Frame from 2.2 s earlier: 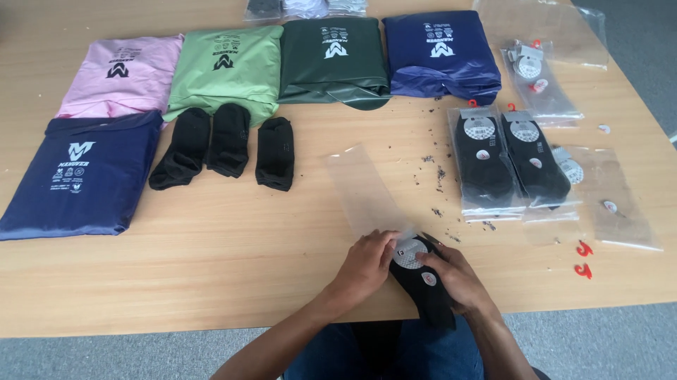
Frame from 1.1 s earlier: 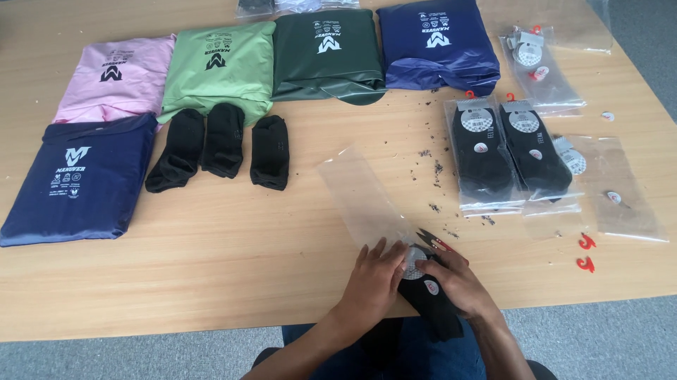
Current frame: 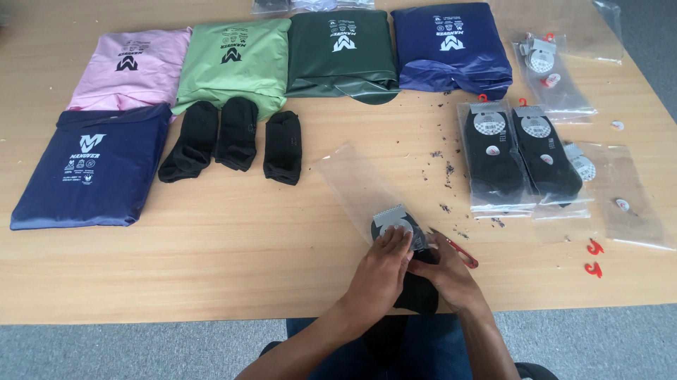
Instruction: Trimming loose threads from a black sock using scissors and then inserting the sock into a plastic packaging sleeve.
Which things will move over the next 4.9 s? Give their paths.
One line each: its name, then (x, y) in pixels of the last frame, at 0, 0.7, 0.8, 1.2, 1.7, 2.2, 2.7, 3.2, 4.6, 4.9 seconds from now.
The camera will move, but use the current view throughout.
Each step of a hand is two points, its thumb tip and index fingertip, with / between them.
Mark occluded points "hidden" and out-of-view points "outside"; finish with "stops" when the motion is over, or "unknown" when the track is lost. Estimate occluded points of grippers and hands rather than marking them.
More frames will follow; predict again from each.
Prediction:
black socks with round grey label: (406, 261) (392, 258) (391, 256) (396, 266) (384, 263) (375, 243) (386, 237) (387, 239) (371, 230) (370, 217)
clear plastic sleeve: (369, 199) (370, 215) (370, 213) (381, 227) (363, 226) (363, 228) (377, 228) (384, 234) (392, 256) (394, 246)
left hand: (411, 255)/(412, 233) (417, 273)/(420, 245) (419, 284)/(425, 258) (349, 251)/(341, 242) (370, 244)/(377, 237) (371, 241)/(375, 236) (382, 243)/(396, 238) (363, 229)/(378, 224) (361, 222)/(374, 223) (374, 223)/(374, 211)
right hand: (408, 264)/(411, 243) (399, 257)/(394, 238) (397, 257)/(393, 243) (398, 269)/(389, 252) (397, 275)/(407, 245) (401, 262)/(429, 226) (401, 251)/(397, 238) (409, 259)/(409, 246) (411, 267)/(417, 301) (431, 295)/(422, 283)

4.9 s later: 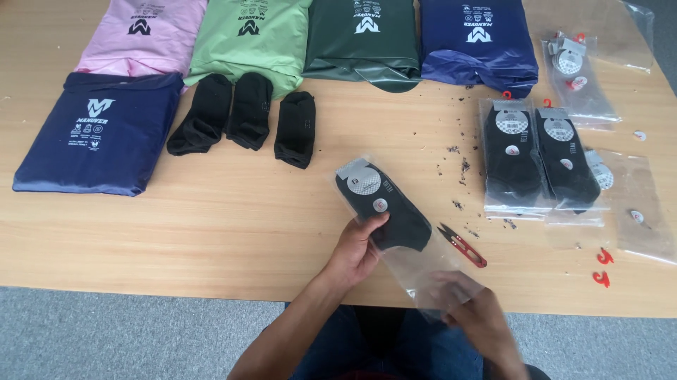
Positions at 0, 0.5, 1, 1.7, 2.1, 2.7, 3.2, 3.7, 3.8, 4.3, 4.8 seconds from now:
black socks with round grey label: (383, 208) (383, 233) (379, 238) (387, 276) (380, 280) (385, 279) (379, 279) (378, 277) (378, 277) (392, 266) (378, 219)
clear plastic sleeve: (404, 240) (393, 266) (378, 267) (381, 296) (374, 299) (377, 301) (370, 299) (367, 298) (367, 297) (387, 288) (382, 250)
small red plastic hook: (601, 279) (601, 279) (551, 261) (466, 231) (407, 222) (403, 225) (403, 224) (399, 222) (401, 221) (412, 188) (372, 168)
left hand: (386, 214)/(387, 202) (379, 257)/(388, 233) (377, 246)/(376, 234) (379, 266)/(379, 273) (373, 268)/(378, 275) (377, 270)/(387, 272) (371, 270)/(385, 269) (372, 269)/(388, 264) (376, 269)/(390, 260) (390, 277)/(394, 268) (382, 235)/(379, 220)
right hand: (437, 291)/(429, 279) (574, 278)/(595, 277) (596, 270)/(596, 271) (472, 237)/(470, 225) (412, 224)/(405, 213) (409, 227)/(401, 217) (406, 225)/(398, 212) (401, 223)/(402, 219) (404, 223)/(406, 217) (412, 186)/(412, 184) (410, 206)/(405, 203)

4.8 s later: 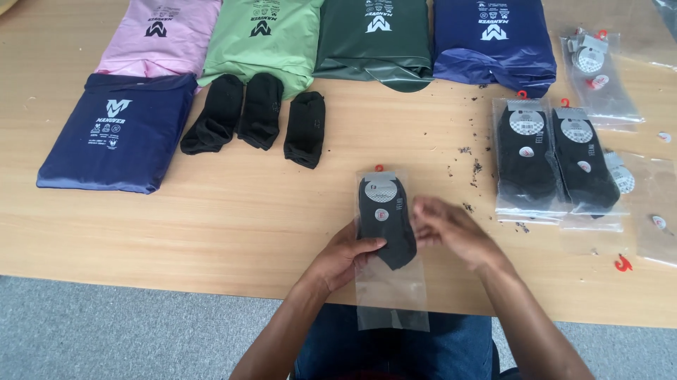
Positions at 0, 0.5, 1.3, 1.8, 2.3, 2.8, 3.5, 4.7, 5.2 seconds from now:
black socks with round grey label: (384, 220) (397, 198) (399, 196) (402, 193) (407, 194) (409, 203) (397, 205) (386, 215) (393, 237)
clear plastic sleeve: (388, 250) (397, 224) (400, 218) (403, 200) (406, 199) (408, 207) (399, 209) (388, 218) (394, 238)
small red plastic hook: (379, 168) (397, 147) (398, 148) (401, 147) (412, 150) (420, 156) (394, 154) (366, 162) (388, 174)
left hand: (388, 236)/(386, 220) (384, 248)/(387, 238) (377, 243)/(379, 248) (380, 246)/(381, 241) (380, 237)/(381, 240) (383, 226)/(367, 221) (380, 243)/(358, 227) (378, 238)/(357, 217) (380, 264)/(361, 223)
right hand: (417, 206)/(413, 204) (419, 239)/(419, 227) (421, 252)/(419, 252) (428, 247)/(426, 247) (428, 238)/(427, 243) (419, 250)/(423, 258) (420, 254)/(430, 258) (419, 261)/(433, 259) (411, 261)/(431, 227)

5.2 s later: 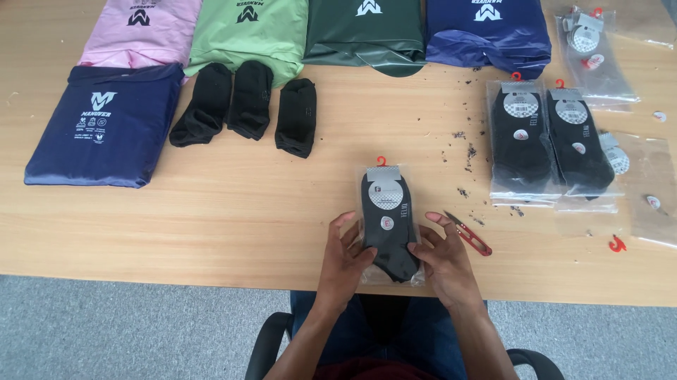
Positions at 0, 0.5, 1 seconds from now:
left hand: (375, 251)/(355, 211) (372, 250)/(381, 243) (377, 250)/(379, 254)

